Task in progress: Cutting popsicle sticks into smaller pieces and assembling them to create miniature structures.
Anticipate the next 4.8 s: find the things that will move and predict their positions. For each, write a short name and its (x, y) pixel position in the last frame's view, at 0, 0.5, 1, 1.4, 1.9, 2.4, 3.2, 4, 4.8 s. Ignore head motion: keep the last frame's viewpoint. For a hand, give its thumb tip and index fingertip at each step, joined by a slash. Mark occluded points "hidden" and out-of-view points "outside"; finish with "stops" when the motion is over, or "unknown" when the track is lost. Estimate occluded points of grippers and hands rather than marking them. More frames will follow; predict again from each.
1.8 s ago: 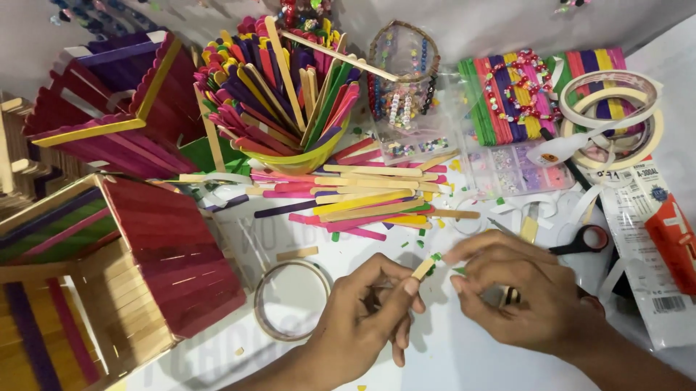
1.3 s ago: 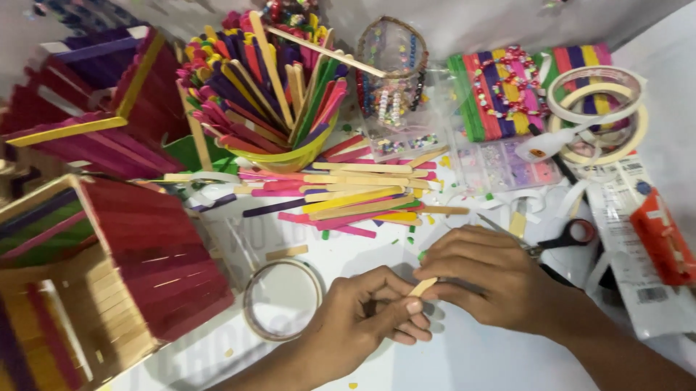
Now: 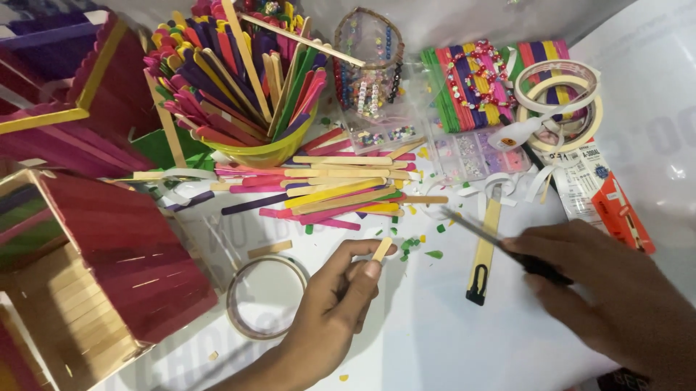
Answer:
plain wooden popsicle stick: (378, 255) (377, 256) (371, 247) (365, 253) (352, 272) (352, 272) (351, 273) (358, 281) (356, 285)
black-handled scissors: (509, 250) (445, 248) (466, 250) (424, 267) (402, 278) (398, 280) (396, 278) (397, 281) (406, 289)
left hand: (372, 266)/(392, 251) (368, 265)/(391, 258) (364, 253)/(385, 246) (359, 259)/(374, 256) (366, 263)/(378, 275) (367, 263)/(374, 285) (369, 265)/(375, 288) (375, 274)/(381, 297) (375, 275)/(383, 289)
right hand: (533, 281)/(504, 243) (459, 265)/(434, 239) (473, 305)/(448, 216) (440, 331)/(418, 240) (443, 350)/(407, 268) (435, 352)/(402, 272) (434, 349)/(401, 271) (448, 341)/(401, 276) (427, 358)/(407, 271)

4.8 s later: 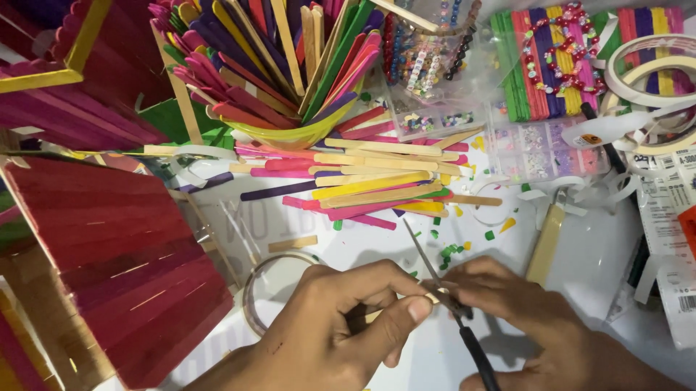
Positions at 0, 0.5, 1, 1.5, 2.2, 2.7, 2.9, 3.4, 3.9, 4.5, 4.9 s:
plain wooden popsicle stick: (400, 308) (403, 298) (402, 299) (403, 305) (425, 285) (449, 294) (423, 297) (417, 270) (423, 286) stops
black-handled scissors: (455, 313) (453, 303) (454, 305) (454, 306) (515, 294) (587, 267) (538, 268) (483, 304) (470, 307) stops
left hand: (426, 302)/(432, 315) (423, 292)/(433, 301) (428, 291)/(440, 315) (431, 298)/(448, 322) (407, 262)/(401, 259) (433, 315)/(390, 314) (423, 308)/(446, 303) (403, 275)/(434, 280) (405, 293)/(444, 279) (408, 297)/(448, 279) (408, 296)/(449, 274)
right hand: (468, 386)/(453, 286) (466, 371)/(453, 285) (481, 379)/(436, 297) (483, 388)/(434, 301) (507, 382)/(464, 299) (539, 352)/(517, 257) (505, 342)/(473, 270) (471, 389)/(458, 302) outside/(456, 320) outside/(454, 328) outside/(453, 329)

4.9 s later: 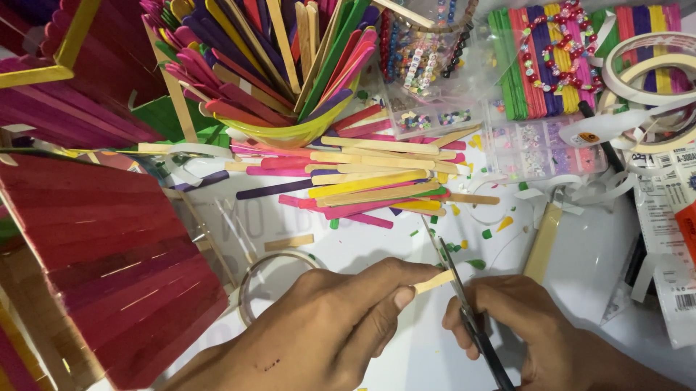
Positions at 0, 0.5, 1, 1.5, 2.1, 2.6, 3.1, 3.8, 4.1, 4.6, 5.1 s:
plain wooden popsicle stick: (420, 288) (422, 290) (422, 290) (421, 288) (421, 293) (427, 305) (425, 293) (387, 264) (392, 269) (405, 281) (424, 287)
black-handled scissors: (464, 305) (467, 307) (463, 306) (462, 305) (463, 307) (465, 314) (499, 306) (520, 280) (528, 289) (528, 271) (514, 278)
left hand: (404, 297)/(445, 275) (407, 300)/(452, 276) (408, 296)/(449, 279) (404, 292)/(445, 274) (405, 296)/(445, 287) (407, 306)/(450, 304) (408, 298)/(454, 270) (393, 260)/(380, 242) (402, 260)/(401, 199) (417, 281)/(368, 269) (425, 304)/(440, 253)
right hand: outside/(449, 329) outside/(451, 334) outside/(446, 329) outside/(441, 324) outside/(444, 326) outside/(467, 349) (507, 389)/(486, 344) (471, 336)/(493, 313) (507, 370)/(473, 292) (470, 305)/(494, 283) (461, 316)/(471, 297)

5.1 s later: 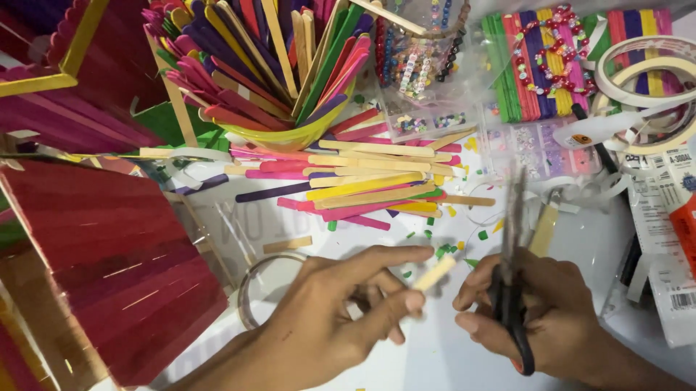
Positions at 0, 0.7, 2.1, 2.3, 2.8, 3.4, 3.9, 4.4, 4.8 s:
plain wooden popsicle stick: (419, 286) (400, 292) (405, 292) (399, 284) (405, 262) (408, 258) (410, 265) (416, 274) (417, 273)
black-handled scissors: (509, 277) (459, 300) (484, 292) (473, 302) (463, 305) (470, 298) (459, 301) (459, 310) (454, 302)
left hand: (419, 302)/(434, 252) (411, 294)/(412, 252) (419, 285)/(410, 274) (411, 279)/(402, 262) (406, 275)/(408, 255) (399, 267)/(411, 251) (402, 272)/(421, 252) (406, 281)/(425, 263) (410, 279)/(427, 263)
right hand: (457, 315)/(466, 296) (435, 369)/(443, 307) (451, 362)/(459, 302) (448, 376)/(451, 309) (449, 389)/(447, 315) (450, 380)/(452, 309) (442, 387)/(451, 326) outside/(458, 351) (432, 384)/(456, 337)

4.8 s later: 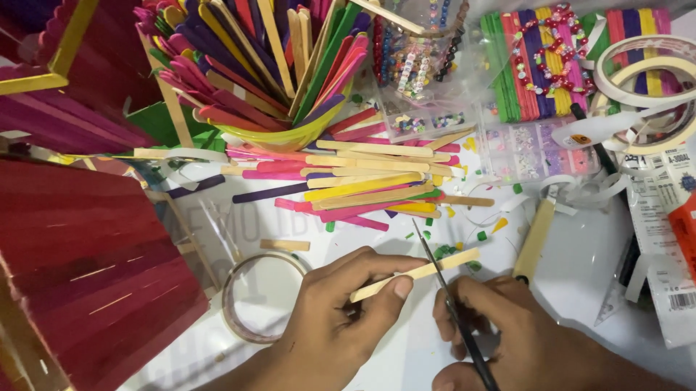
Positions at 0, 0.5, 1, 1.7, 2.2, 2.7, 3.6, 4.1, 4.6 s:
left hand: (407, 281)/(424, 265) (393, 274)/(414, 264) (400, 280)/(422, 268) (404, 282)/(425, 270) (402, 282)/(424, 272) (401, 282)/(424, 273) (403, 286)/(423, 274) stops
right hand: (430, 386)/(453, 338) (447, 390)/(448, 349) (447, 389)/(448, 349) outside/(447, 346) (445, 389)/(446, 344) outside/(444, 344) (446, 389)/(450, 351) outside/(448, 354) (437, 389)/(446, 350)

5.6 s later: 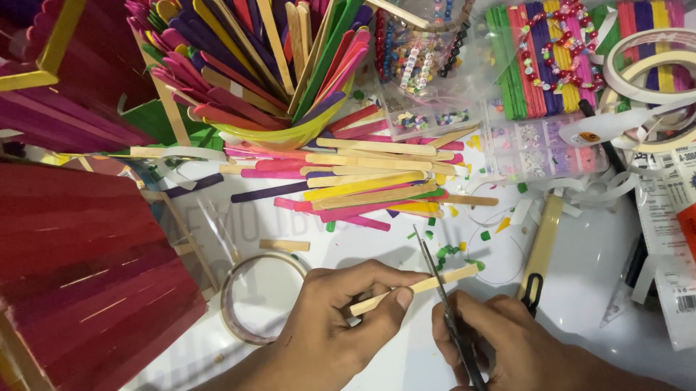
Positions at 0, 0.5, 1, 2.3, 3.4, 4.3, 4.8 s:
plain wooden popsicle stick: (414, 289) (418, 296) (417, 295) (424, 326) (403, 357) (461, 296) (459, 313)
black-handled scissors: (448, 307) (451, 310) (450, 309) (558, 263) (508, 261) stops
short plain wooden stick piece: hidden hidden hidden (283, 184) hidden (470, 278) (447, 286)
left hand: (408, 293)/(427, 284) (412, 299)/(432, 289) (411, 297)/(433, 288) (426, 334)/(419, 326) (390, 373)/(396, 351) (460, 295)/(452, 276) (451, 315)/(454, 278)
right hand: outside/(451, 354) outside/(451, 359) outside/(448, 355) (503, 325)/(524, 265) (323, 178)/(316, 189) (489, 285)/(483, 289) (463, 291)/(466, 298)

